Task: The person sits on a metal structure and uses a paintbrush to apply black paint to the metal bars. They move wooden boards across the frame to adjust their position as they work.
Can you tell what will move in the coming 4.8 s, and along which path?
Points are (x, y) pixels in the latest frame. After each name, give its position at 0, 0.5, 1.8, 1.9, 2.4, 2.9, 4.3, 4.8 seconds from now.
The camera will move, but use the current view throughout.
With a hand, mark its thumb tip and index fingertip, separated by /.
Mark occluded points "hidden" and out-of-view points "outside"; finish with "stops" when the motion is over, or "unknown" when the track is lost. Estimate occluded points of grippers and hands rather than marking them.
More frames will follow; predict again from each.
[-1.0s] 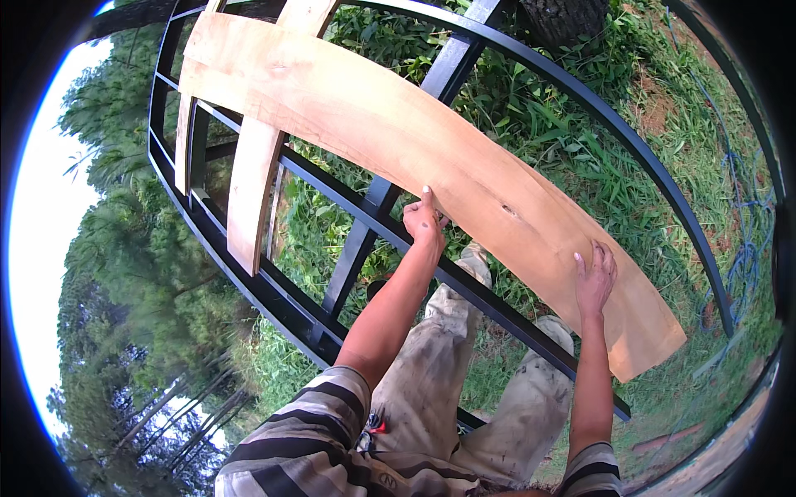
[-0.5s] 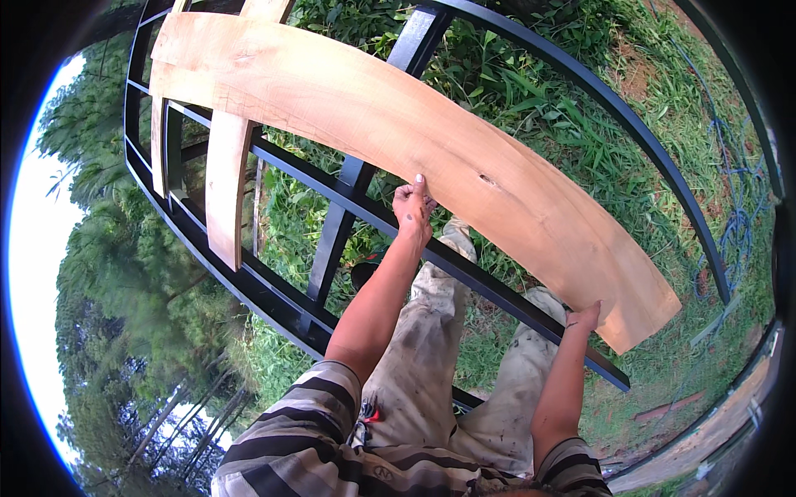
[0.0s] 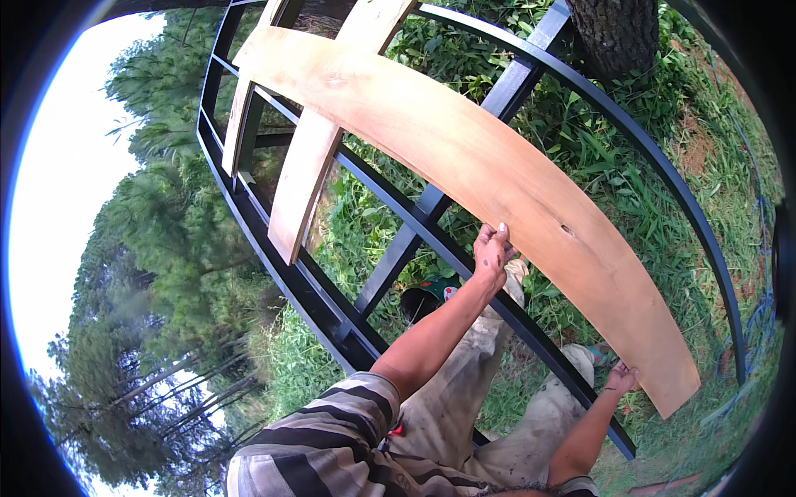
long wide wooden boards (stacked): (507, 183) (499, 183) (539, 229) (550, 250) (606, 334) (615, 345) (510, 192) (474, 167)
left hand: (506, 222)/(506, 229) (488, 220)/(489, 225) (461, 223)/(498, 212) (493, 261)/(530, 251) (576, 369)/(611, 364) (597, 399)/(623, 400) (477, 221)/(510, 213) (490, 217)/(507, 219)
right hand: (639, 367)/(637, 361) (635, 363)/(633, 360) (667, 297)/(661, 308) (681, 335)/(675, 346) (696, 430)/(690, 435) (694, 455)/(687, 460) (609, 213)/(611, 239) (550, 169)/(561, 188)

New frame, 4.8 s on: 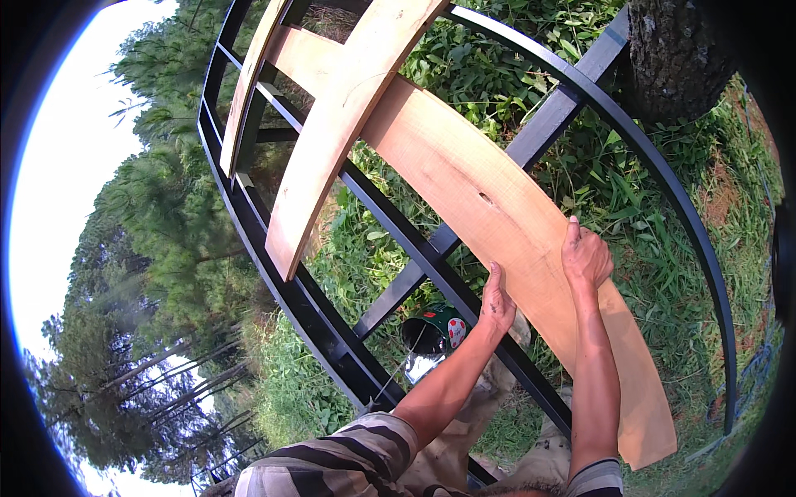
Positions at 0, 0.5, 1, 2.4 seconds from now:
long wide wooden boards (stacked): (491, 206) (487, 207) (502, 220) (491, 212)
left hand: (503, 265)/(519, 263) (510, 280)/(533, 281) (470, 244)/(495, 234) (476, 254)/(499, 242)
right hand: (576, 222)/(582, 239) (589, 242)/(599, 252) (649, 335)/(646, 350) (666, 337)/(658, 352)

